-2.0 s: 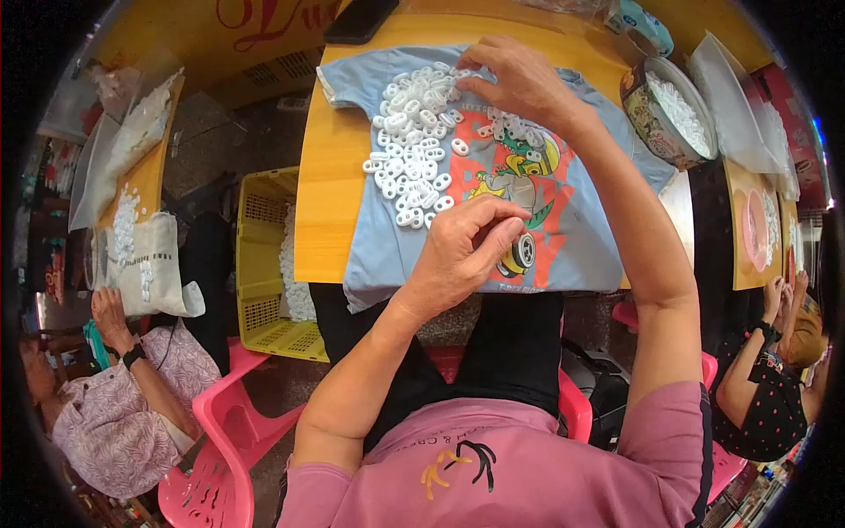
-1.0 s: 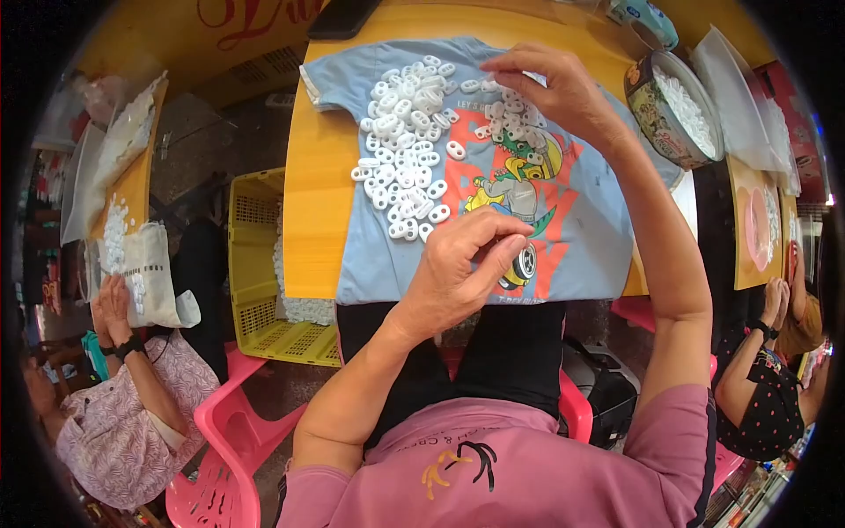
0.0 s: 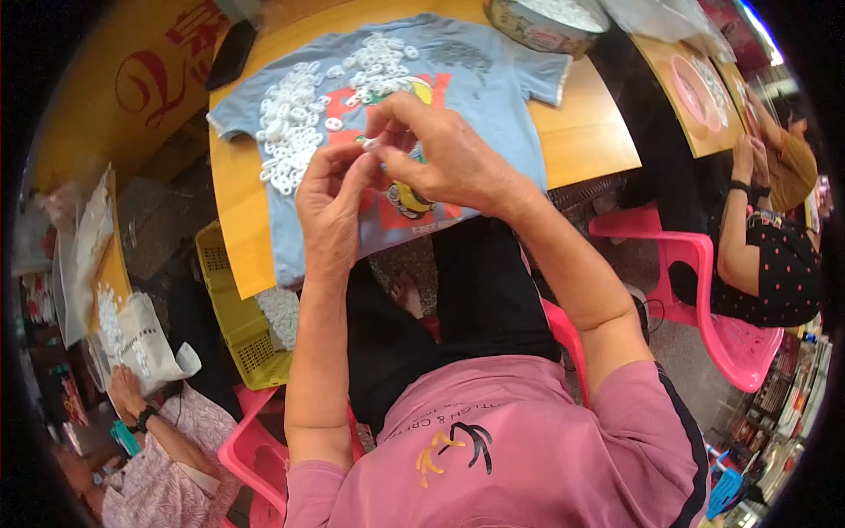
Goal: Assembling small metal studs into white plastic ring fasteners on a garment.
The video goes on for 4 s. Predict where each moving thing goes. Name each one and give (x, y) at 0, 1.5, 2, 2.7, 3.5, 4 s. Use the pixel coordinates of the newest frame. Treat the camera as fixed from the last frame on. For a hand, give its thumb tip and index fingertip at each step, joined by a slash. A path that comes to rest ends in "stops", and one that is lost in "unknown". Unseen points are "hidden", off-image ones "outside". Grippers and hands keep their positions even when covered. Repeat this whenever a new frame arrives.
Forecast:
small white plastic insert: (368, 144) (395, 160) (397, 158) stops
left hand: (368, 158)/(365, 148) (388, 166)/(392, 162) (392, 164)/(395, 159) (393, 160)/(398, 160) stops
right hand: (386, 149)/(379, 130) (478, 130)/(481, 121) (426, 135)/(418, 130) (413, 143)/(403, 142) (406, 146)/(404, 141) (404, 142)/(400, 146)

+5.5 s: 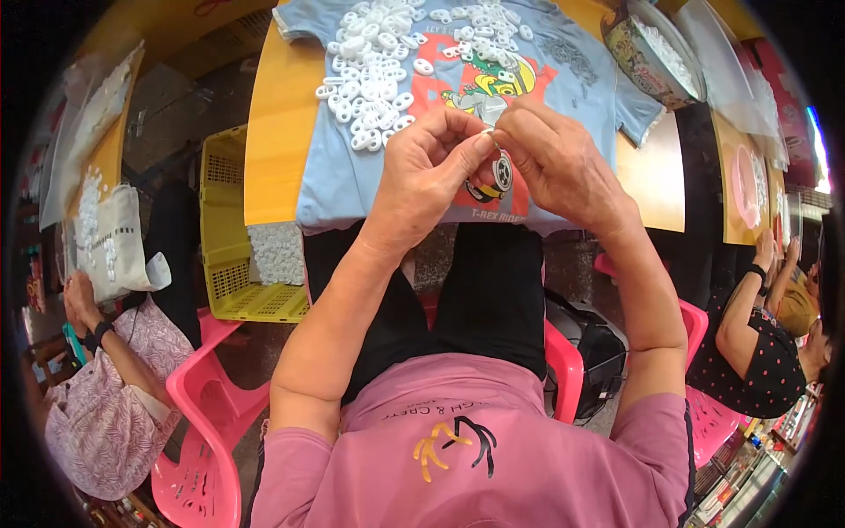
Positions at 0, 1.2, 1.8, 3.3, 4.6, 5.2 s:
small white plastic insert: (488, 132) (486, 129) (468, 122) (479, 128) (484, 122) (492, 126)
white oval two-hole fastener shell: (422, 66) (492, 83) (491, 124) (502, 127) (498, 117) (494, 119)
left hand: (487, 136)/(486, 138) (481, 134)/(481, 131) (464, 128)/(467, 120) (478, 131)/(478, 125) (482, 128)/(480, 129) (489, 130)/(485, 131)
right hand: (505, 141)/(510, 137) (500, 85)/(486, 72) (504, 128)/(500, 120) (513, 132)/(504, 114) (513, 124)/(501, 101) (509, 132)/(500, 107)

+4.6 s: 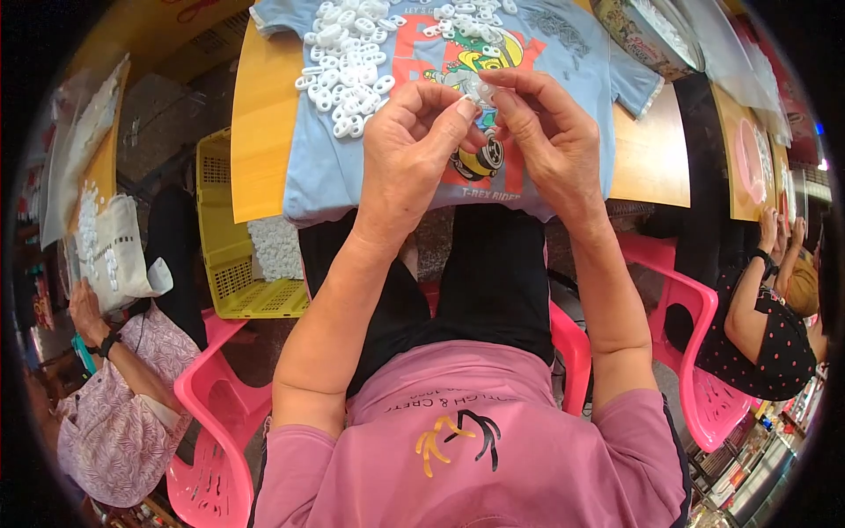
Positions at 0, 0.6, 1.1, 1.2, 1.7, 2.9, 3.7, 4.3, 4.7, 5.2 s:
small white plastic insert: (471, 99) (480, 102) (496, 92) (497, 103) (448, 196) hidden hidden hidden hidden hidden
white oval two-hole fastener shell: (485, 92) (481, 94) (503, 85) (505, 97) (453, 187) hidden hidden hidden hidden hidden
small white plastic insert: hidden hidden hidden hidden hidden (434, 30) (439, 30) (443, 30) (469, 111) (460, 94)
left hand: (469, 105)/(468, 106) (476, 106)/(473, 108) (487, 109)/(483, 89) (473, 106)/(480, 83) (437, 222)/(509, 162) (230, 253)/(214, 226) (405, 166)/(421, 147) (437, 86)/(435, 56) (458, 121)/(459, 103) (452, 97)/(451, 81)
right hand: (501, 99)/(487, 76) (498, 108)/(487, 82) (524, 95)/(512, 56) (531, 105)/(522, 52) (487, 192)/(490, 80) (461, 25)/(461, 14) (430, 31)/(427, 22) (452, 34)/(439, 29) (483, 101)/(469, 84) (502, 131)/(502, 54)

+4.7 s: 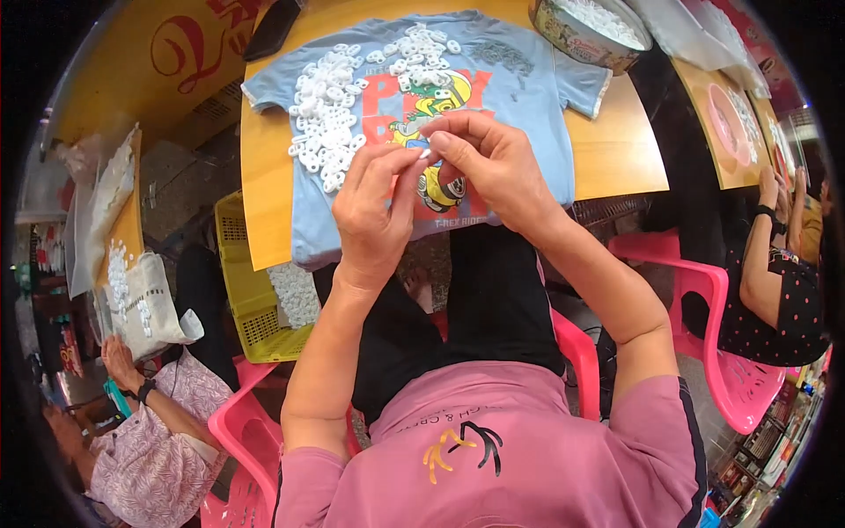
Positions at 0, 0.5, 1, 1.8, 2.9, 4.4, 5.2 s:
left hand: (418, 163)/(414, 149) (406, 145)/(403, 132) (417, 175)/(420, 163) (375, 198)/(396, 194) (381, 198)/(402, 203) (332, 191)/(440, 177) (332, 180)/(422, 195)
right hand: (435, 142)/(424, 130) (461, 163)/(432, 101) (432, 203)/(395, 127) (419, 253)/(369, 199) (411, 289)/(365, 198) (464, 273)/(351, 201) (437, 243)/(379, 177)

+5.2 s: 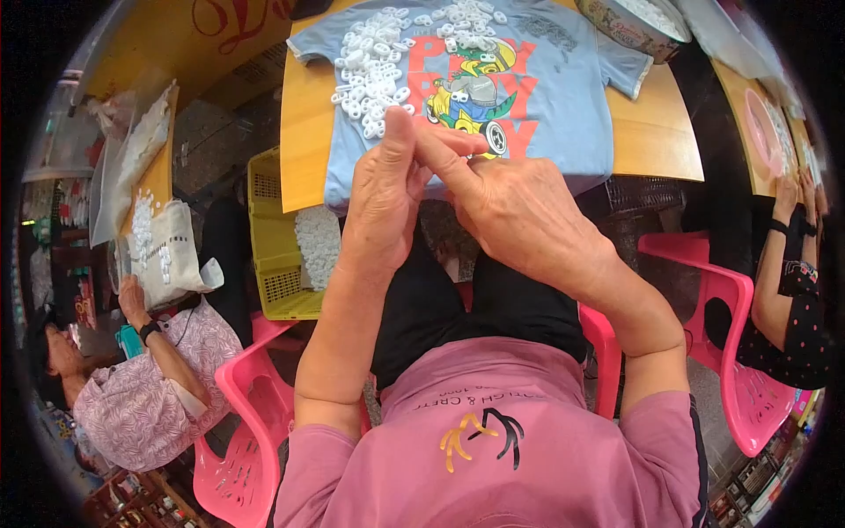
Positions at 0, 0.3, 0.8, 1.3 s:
left hand: (377, 110)/(464, 140) (446, 129)/(466, 152) (450, 121)/(473, 136) (458, 101)/(461, 92)
right hand: (474, 195)/(423, 118) (469, 192)/(440, 147) (466, 187)/(441, 121) (569, 98)/(545, 86)

